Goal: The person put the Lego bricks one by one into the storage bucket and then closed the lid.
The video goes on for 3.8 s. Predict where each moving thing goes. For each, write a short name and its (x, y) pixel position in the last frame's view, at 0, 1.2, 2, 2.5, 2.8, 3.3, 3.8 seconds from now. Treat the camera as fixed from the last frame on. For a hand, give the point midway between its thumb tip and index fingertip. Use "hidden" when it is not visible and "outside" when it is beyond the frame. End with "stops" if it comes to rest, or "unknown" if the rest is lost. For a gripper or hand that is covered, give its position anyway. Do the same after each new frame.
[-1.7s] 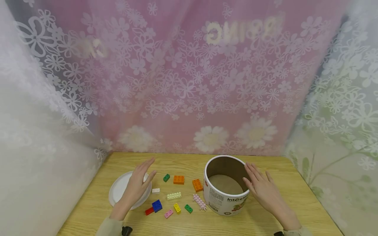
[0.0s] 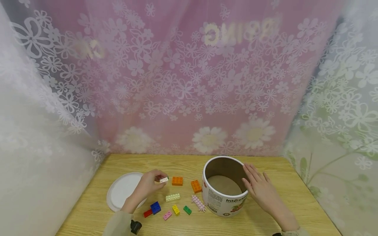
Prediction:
small white Lego brick: (164, 180) (194, 169) (218, 167) (228, 170) (229, 170) (223, 178) (223, 178)
left hand: (171, 180) (201, 169) (225, 168) (234, 170) (234, 171) (235, 167) (232, 159)

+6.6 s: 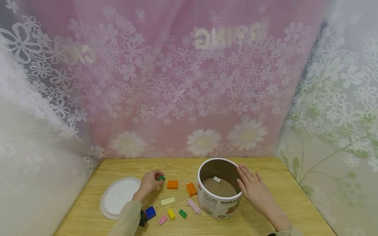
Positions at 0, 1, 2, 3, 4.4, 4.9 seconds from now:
dark green Lego brick: (161, 178) (175, 165) (207, 164) (222, 172) (213, 186) (213, 186)
left hand: (168, 178) (182, 165) (214, 164) (228, 173) (218, 160) (197, 156)

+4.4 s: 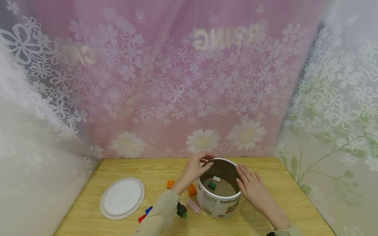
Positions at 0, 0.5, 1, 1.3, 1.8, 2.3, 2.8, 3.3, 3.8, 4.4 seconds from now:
blue square Lego brick: (149, 210) (149, 210) (149, 210) (149, 210) (149, 210) (149, 210) (149, 210) (150, 212) (150, 207) (154, 191)
left hand: (218, 160) (196, 155) (181, 161) (174, 168) (164, 180) (159, 193) (158, 205) (158, 211) (158, 206) (162, 190)

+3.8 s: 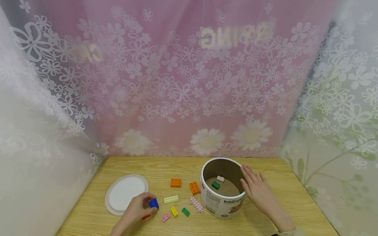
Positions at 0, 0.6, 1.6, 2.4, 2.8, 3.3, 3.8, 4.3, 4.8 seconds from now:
blue square Lego brick: (154, 205) (158, 189) (176, 172) (203, 166) (217, 167) (226, 169) (227, 172) (219, 181) (219, 181)
left hand: (161, 203) (166, 188) (183, 171) (211, 165) (223, 167) (232, 169) (234, 173) (233, 171) (230, 162)

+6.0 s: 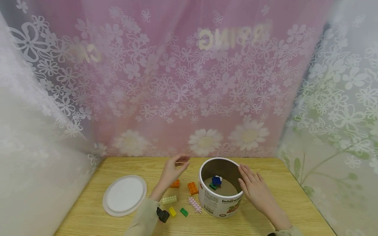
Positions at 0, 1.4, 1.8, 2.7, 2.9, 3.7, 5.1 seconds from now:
red Lego brick: (144, 215) (144, 215) (144, 215) (145, 215) (145, 215) (151, 197) (167, 174)
left hand: (194, 159) (162, 184) (158, 196) (152, 215) (153, 216) (158, 196) (174, 175)

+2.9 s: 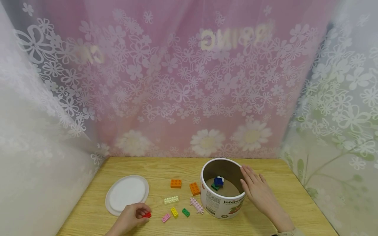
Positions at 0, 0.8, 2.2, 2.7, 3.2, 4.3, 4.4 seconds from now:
red Lego brick: (147, 215) (153, 197) (169, 174) (177, 171) (191, 168) (221, 169) (223, 171)
left hand: (155, 216) (160, 196) (176, 176) (185, 171) (198, 168) (228, 170) (230, 171)

